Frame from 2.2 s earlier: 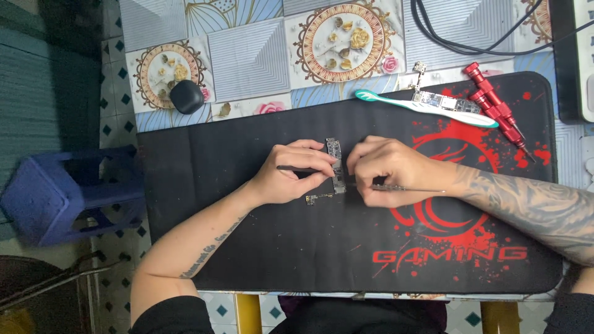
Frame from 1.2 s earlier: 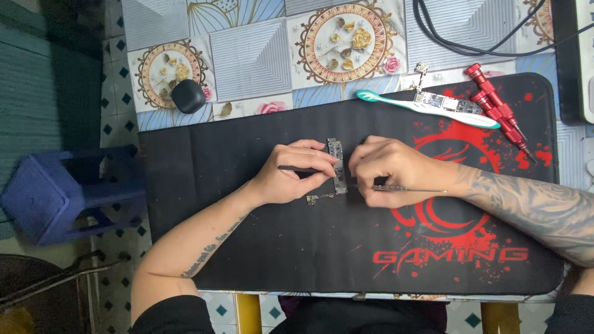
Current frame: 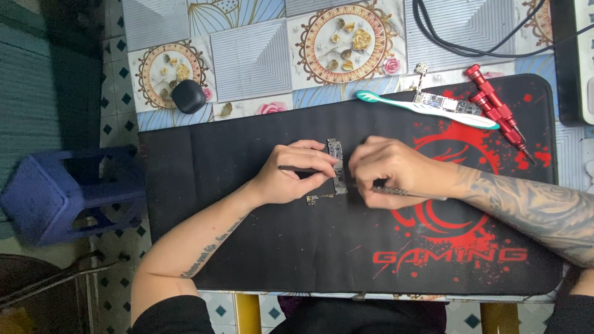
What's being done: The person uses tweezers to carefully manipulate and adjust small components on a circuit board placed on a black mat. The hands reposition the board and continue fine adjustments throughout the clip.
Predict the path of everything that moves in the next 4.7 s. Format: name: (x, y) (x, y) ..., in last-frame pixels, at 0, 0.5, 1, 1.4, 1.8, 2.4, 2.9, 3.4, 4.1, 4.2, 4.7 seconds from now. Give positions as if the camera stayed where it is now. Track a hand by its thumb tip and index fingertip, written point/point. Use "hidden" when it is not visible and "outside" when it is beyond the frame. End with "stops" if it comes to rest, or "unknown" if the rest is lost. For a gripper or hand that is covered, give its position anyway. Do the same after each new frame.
L-shaped phone circuit board: (339, 170) (338, 170) (338, 169) (337, 168) (336, 168) (335, 170) (339, 172) (340, 167) (340, 155) stops
black tweezers: (304, 170) (304, 170) (304, 172) (304, 170) (303, 168) (287, 147) (290, 148) (290, 150) (292, 152) stops
silver perforated tweezers: (398, 191) (399, 188) (397, 185) (397, 189) (399, 172) (370, 185) (372, 175) (375, 179) (377, 173) stops
left hand: (328, 173)/(332, 177) (329, 174)/(332, 177) (328, 173)/(331, 178) (328, 173)/(332, 177) (327, 172)/(330, 175) (314, 145)/(313, 142) (316, 145)/(316, 144) (317, 147)/(315, 144) (316, 148)/(316, 148) stops
right hand: (352, 193)/(376, 199) (355, 193)/(375, 199) (352, 184)/(372, 193) (352, 191)/(375, 201) (352, 175)/(365, 180) (338, 191)/(336, 179) (341, 180)/(347, 167) (346, 175)/(348, 169) (346, 165)/(345, 167) stops

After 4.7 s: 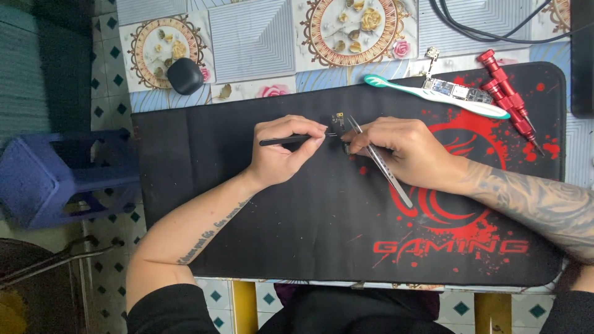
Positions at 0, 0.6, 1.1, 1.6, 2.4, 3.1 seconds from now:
black tweezers: (296, 139) (297, 141) (299, 142) (302, 153) (306, 161) (307, 157)
silver perforated tweezers: (381, 161) (381, 161) (379, 164) (410, 145) (405, 149) (416, 134)
left hand: (320, 135)/(321, 137) (322, 137)/(323, 138) (325, 140)/(326, 141) (330, 149)/(334, 155) (334, 158)/(341, 163) (336, 146)/(338, 154)
right hand: (353, 148)/(353, 152) (353, 144)/(356, 152) (348, 154)/(354, 153) (378, 126)/(365, 130) (361, 148)/(366, 147) (366, 135)/(371, 123)

